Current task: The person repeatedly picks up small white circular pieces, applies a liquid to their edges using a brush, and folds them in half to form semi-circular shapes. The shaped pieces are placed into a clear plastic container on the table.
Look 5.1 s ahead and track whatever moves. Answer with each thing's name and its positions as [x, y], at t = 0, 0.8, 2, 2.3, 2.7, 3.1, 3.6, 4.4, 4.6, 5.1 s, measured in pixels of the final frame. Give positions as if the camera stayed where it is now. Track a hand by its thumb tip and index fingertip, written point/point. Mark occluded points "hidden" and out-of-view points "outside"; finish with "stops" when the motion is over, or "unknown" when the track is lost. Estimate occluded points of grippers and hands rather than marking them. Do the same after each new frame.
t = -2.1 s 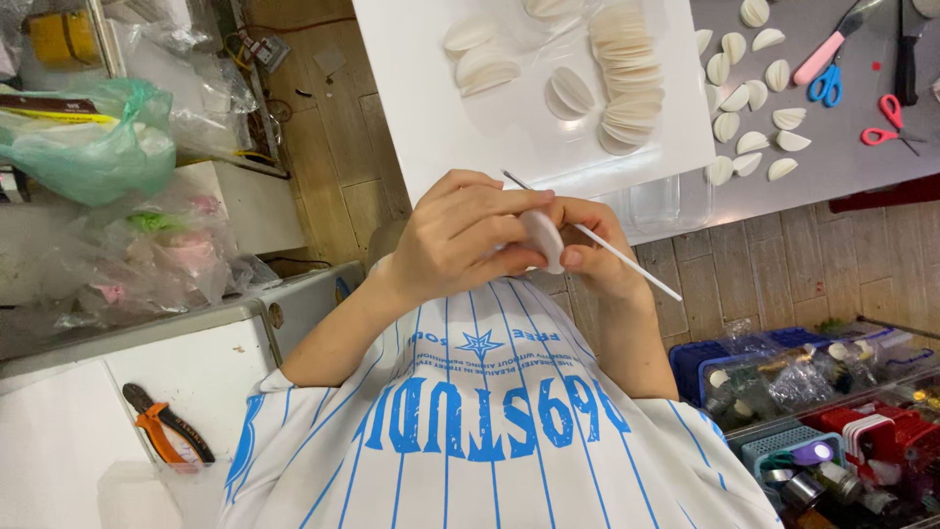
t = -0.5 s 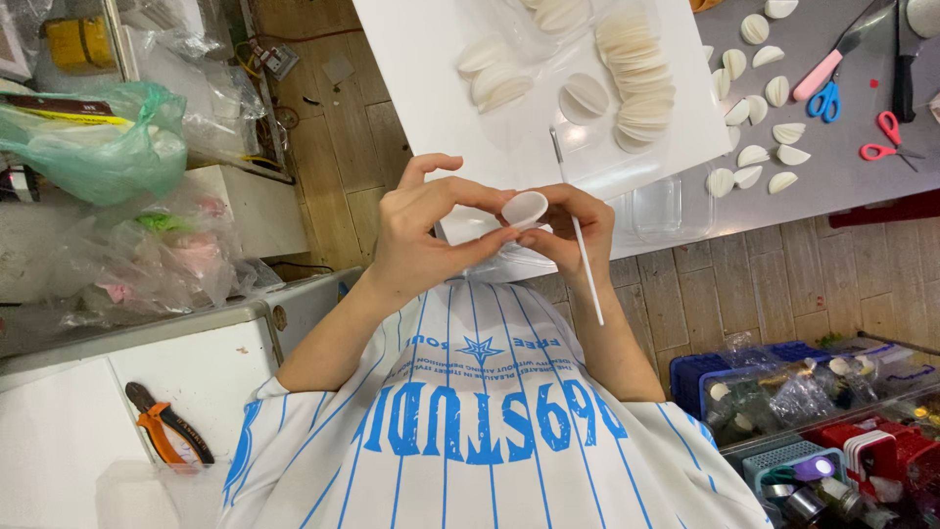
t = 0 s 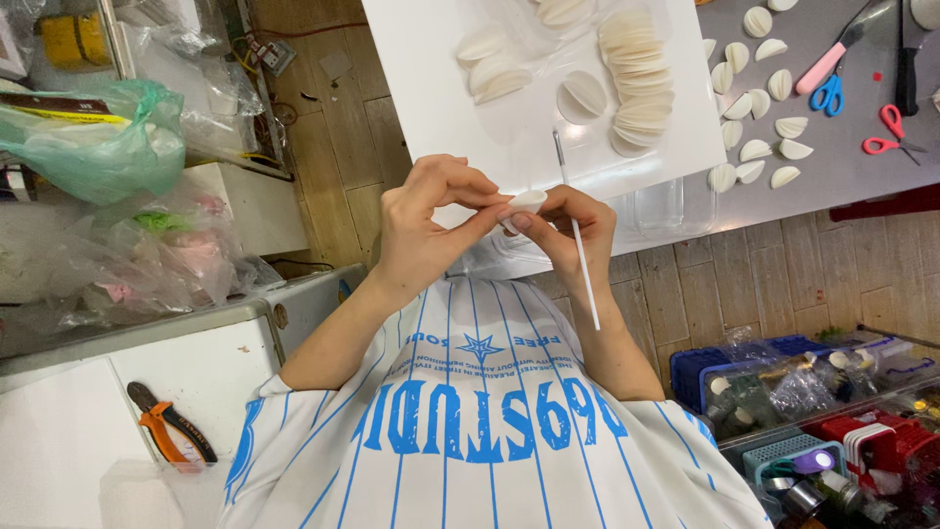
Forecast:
thin white-handled brush: [577, 231] [544, 232] [557, 237] [565, 236] [563, 238] [586, 224] [633, 220] [720, 193] [725, 197] [656, 241]
white folded circular piece: [526, 200] [486, 203] [498, 211] [488, 210] [494, 214] [520, 207] [528, 125] [520, 103] stops
white folded circular piece: hidden hidden hidden hidden hidden hidden hidden [638, 158] [638, 170] [591, 229]
left hand: [504, 208]/[484, 184] [490, 199]/[470, 181] [497, 201]/[495, 188] [493, 209]/[482, 188] [485, 206]/[458, 209] [503, 201]/[486, 198] [521, 144]/[521, 114] [605, 173]/[620, 153] [609, 168]/[610, 160] [574, 256]/[584, 228]
right hand: [517, 218]/[523, 214] [498, 208]/[499, 195] [515, 210]/[519, 201] [506, 219]/[517, 202] [508, 215]/[517, 204] [546, 189]/[544, 190] [599, 183]/[610, 157] [643, 177]/[662, 165] [638, 183]/[667, 168] [606, 215]/[616, 200]

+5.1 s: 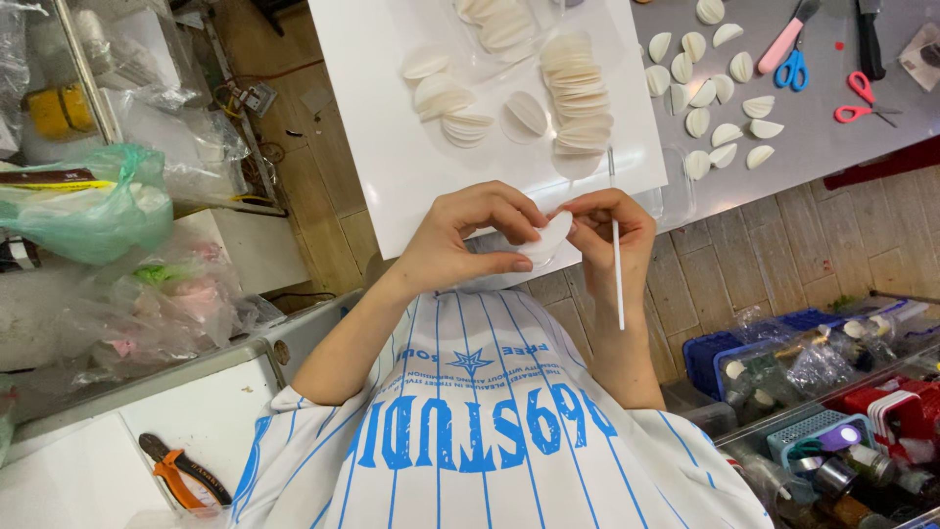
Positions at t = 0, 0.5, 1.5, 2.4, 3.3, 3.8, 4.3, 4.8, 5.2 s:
thin white-handled brush: [615, 238] [604, 229] [642, 19] [473, 159] [483, 145] [541, 275] [574, 245] [532, 180] [517, 244]
white paper cup: [565, 7] [565, 7] [565, 7] [409, 160] [418, 153] stops
white folded circular piece: [546, 235] [543, 230] [447, 257] [363, 259] [359, 239] [430, 280] [403, 258] hidden hidden
left hand: [530, 264]/[534, 237] [518, 269]/[526, 240] [439, 286]/[431, 252] [355, 291]/[350, 257] [342, 261]/[348, 232] [392, 295]/[422, 267] [383, 279]/[391, 231] [381, 265]/[353, 205] [390, 265]/[394, 213]
right hand: [564, 219]/[571, 204] [552, 221]/[570, 197] [605, 13]/outside [440, 196]/[426, 153] [416, 159]/[442, 154] [490, 313]/[482, 277] [472, 249]/[499, 231] [454, 192]/[466, 180] [448, 255]/[456, 237]

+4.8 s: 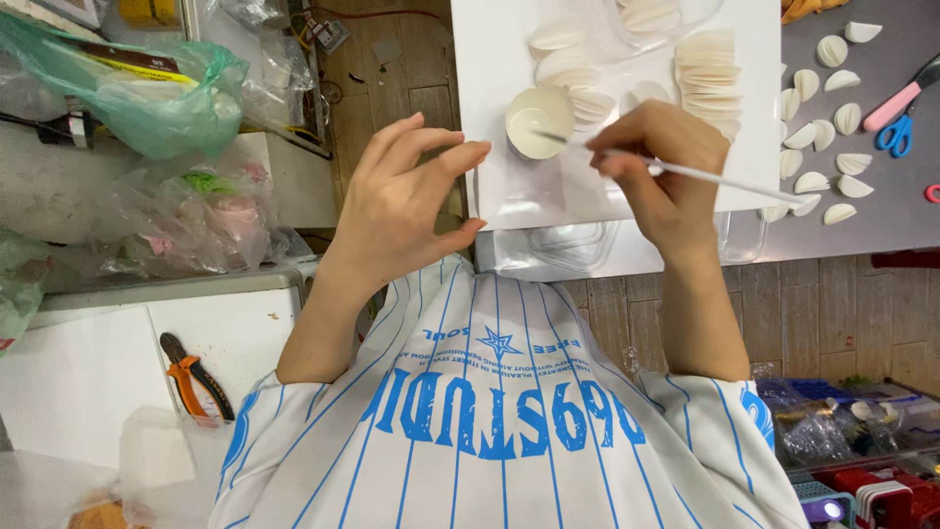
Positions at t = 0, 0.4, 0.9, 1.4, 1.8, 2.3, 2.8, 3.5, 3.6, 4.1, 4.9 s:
thin white-handled brush: [673, 168] [638, 229] [636, 238] [613, 142] [639, 238] [692, 263] [672, 263] [734, 277] [735, 276] [726, 246] [677, 233]
white folded circular piece: hidden hidden hidden hidden hidden [520, 226] [624, 252] [702, 249] [704, 248] [696, 220] [615, 202]
white folded circular piece: hidden hidden hidden hidden hidden hidden hidden hidden hidden [705, 197] [609, 198]
left hand: [480, 218]/[484, 147] [490, 220]/[530, 165] [493, 222]/[532, 168] [494, 225]/[535, 172] [489, 223]/[524, 167] [505, 246]/[530, 194] [555, 221]/[583, 137] [710, 157]/[717, 155] [711, 153]/[722, 152] [668, 187]/[676, 178] [587, 209]/[575, 217]
right hand: [586, 161]/[595, 153] [561, 224]/[571, 208] [560, 241]/[572, 222] [557, 130]/[584, 133] [560, 228]/[573, 211] [636, 246]/[601, 215] [628, 261]/[641, 256] [696, 263]/[711, 261] [699, 263]/[711, 261] [694, 229]/[703, 227] [614, 215]/[639, 209]

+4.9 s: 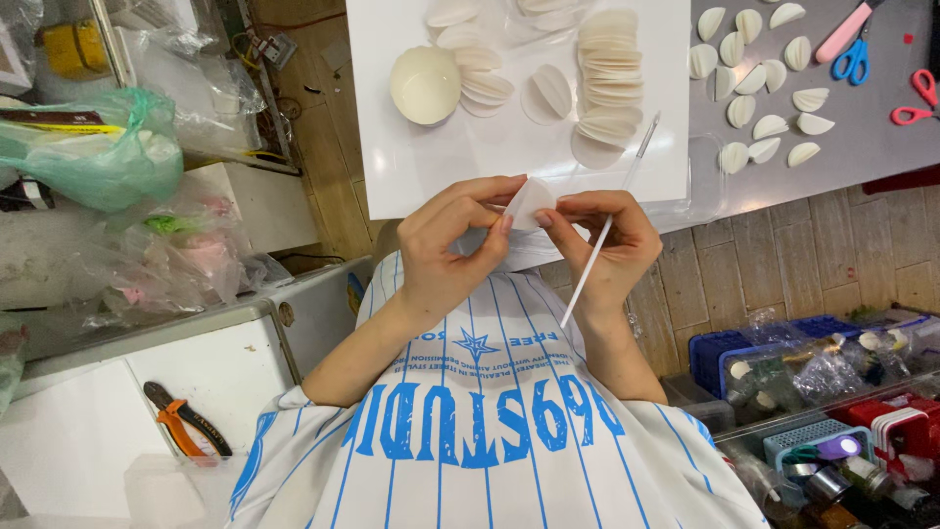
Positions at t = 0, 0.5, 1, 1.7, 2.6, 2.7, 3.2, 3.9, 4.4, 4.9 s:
thin white-handled brush: [609, 220] [611, 226] [615, 233] [585, 229] [678, 243] [676, 240] [666, 240] [638, 241] [595, 257] [619, 244]
white folded circular piece: [532, 206] [532, 207] [534, 220] [519, 233] [527, 173] stops
white folded circular piece: [524, 203] [529, 206] [534, 220] [519, 233] [527, 173] stops
white folded circular piece: [548, 93] [548, 93] [548, 93] [548, 93] [548, 93] [548, 93] [568, 93] [561, 232] [555, 295] [557, 245]
left hand: [508, 215]/[496, 226] [513, 221]/[504, 231] [517, 233]/[514, 221] [514, 247]/[492, 220] [551, 105]/[574, 70] [546, 109]/[576, 69] [546, 103]/[555, 87] [537, 224]/[564, 208] [516, 293]/[528, 275] [543, 275]/[553, 246]
right hand: [546, 212]/[568, 202] [544, 211]/[569, 205] [542, 228]/[569, 236] [512, 246]/[534, 232] [624, 226]/[637, 208] [621, 224]/[636, 206] [612, 222]/[626, 203] [585, 231]/[589, 220] [601, 281]/[577, 275] [565, 240]/[577, 228]

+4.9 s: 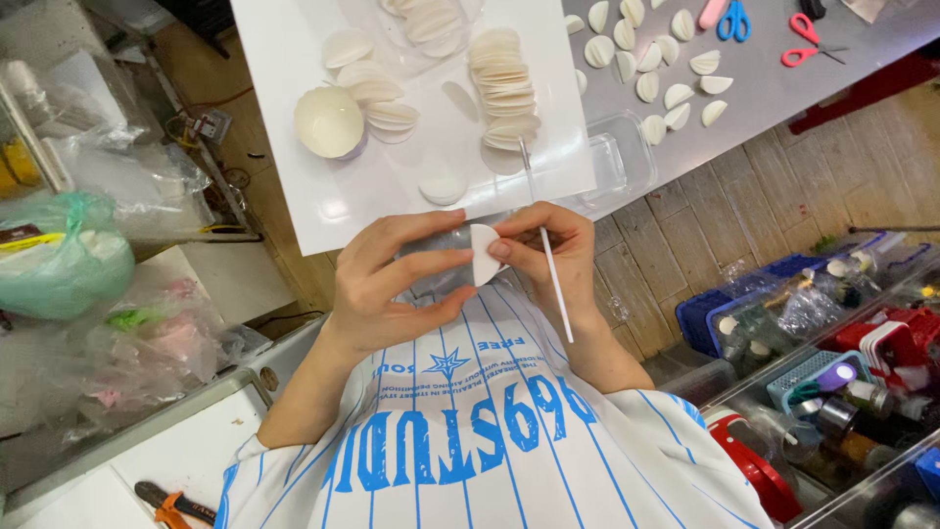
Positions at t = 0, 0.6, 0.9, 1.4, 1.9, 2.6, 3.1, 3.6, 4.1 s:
thin white-handled brush: [545, 240] [541, 259] [475, 238] [356, 92] [476, 230] [510, 236] [468, 223] [525, 267] [515, 282]
white folded circular piece: [442, 188] [442, 188] [442, 188] [442, 188] [442, 188] [442, 188] [452, 209] [459, 266] [451, 272]
white folded circular piece: [442, 188] [442, 188] [442, 188] [442, 188] [442, 188] [442, 188] [452, 209] [459, 266] [451, 272]
white folded circular piece: [486, 253] [462, 279] [354, 285] [311, 270] [346, 249] [366, 252] [348, 239] [404, 257] [423, 272]
left hand: [469, 285]/[465, 256] [456, 311]/[432, 254] [349, 305]/[360, 260] [295, 284]/[324, 254] [324, 251]/[358, 237] [341, 251]/[375, 233] [323, 246]/[352, 213] [392, 267]/[415, 236] [419, 293]/[435, 251]
right hand: [495, 246]/[503, 232] [462, 309]/[476, 275] [445, 237]/[406, 197] [315, 121]/[343, 104] [437, 280]/[421, 238] [421, 257]/[446, 226] [456, 245]/[434, 215] [466, 274]/[463, 275] [455, 280]/[453, 284]

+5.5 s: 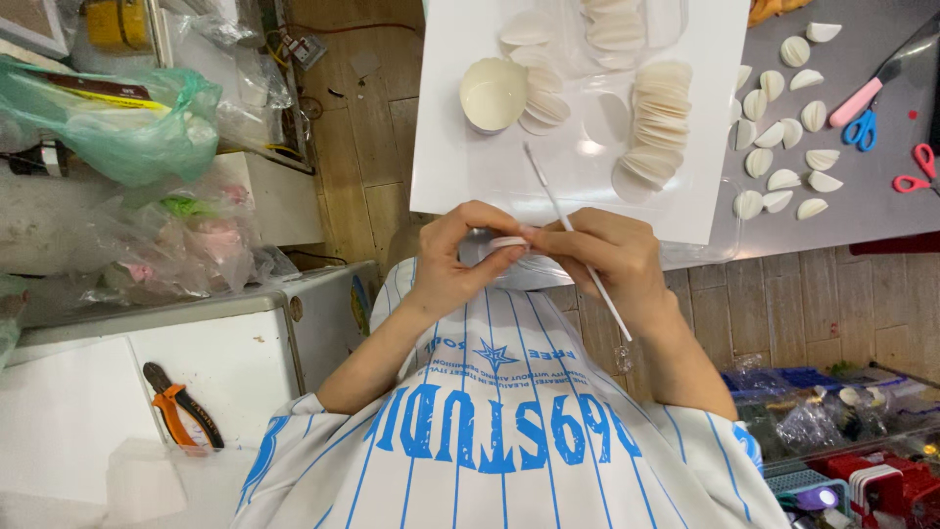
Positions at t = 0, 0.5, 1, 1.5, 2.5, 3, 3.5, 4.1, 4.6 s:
thin white-handled brush: [577, 242] [548, 71] [623, 137] [649, 242] [708, 279] [718, 284] [659, 274] [648, 271] [648, 277]
white folded circular piece: [507, 242] [474, 217] [459, 201] [497, 220] [676, 272] [681, 267] [601, 237] [605, 228] [593, 259]
white folded circular piece: [507, 242] [474, 217] [459, 201] [497, 220] [675, 272] [679, 267] [601, 237] [604, 228] [593, 259]
white folded circular piece: [613, 115] [613, 115] [613, 115] [613, 115] [613, 115] [622, 139] [582, 230] [592, 226] [585, 258]
left hand: [520, 248]/[513, 237] [464, 220]/[460, 197] [447, 200]/[456, 182] [481, 216]/[493, 199] [605, 150]/[639, 126] [632, 126]/[631, 123] [587, 222]/[572, 231] [596, 238]/[587, 235] [581, 271]/[589, 229]
right hand: [545, 249]/[528, 225] [491, 82]/[506, 68] [553, 126]/[542, 117] [606, 237]/[592, 213] [678, 276]/[686, 260] [688, 274]/[705, 265] [609, 249]/[627, 235] [604, 241]/[621, 232] [589, 268]/[611, 259]

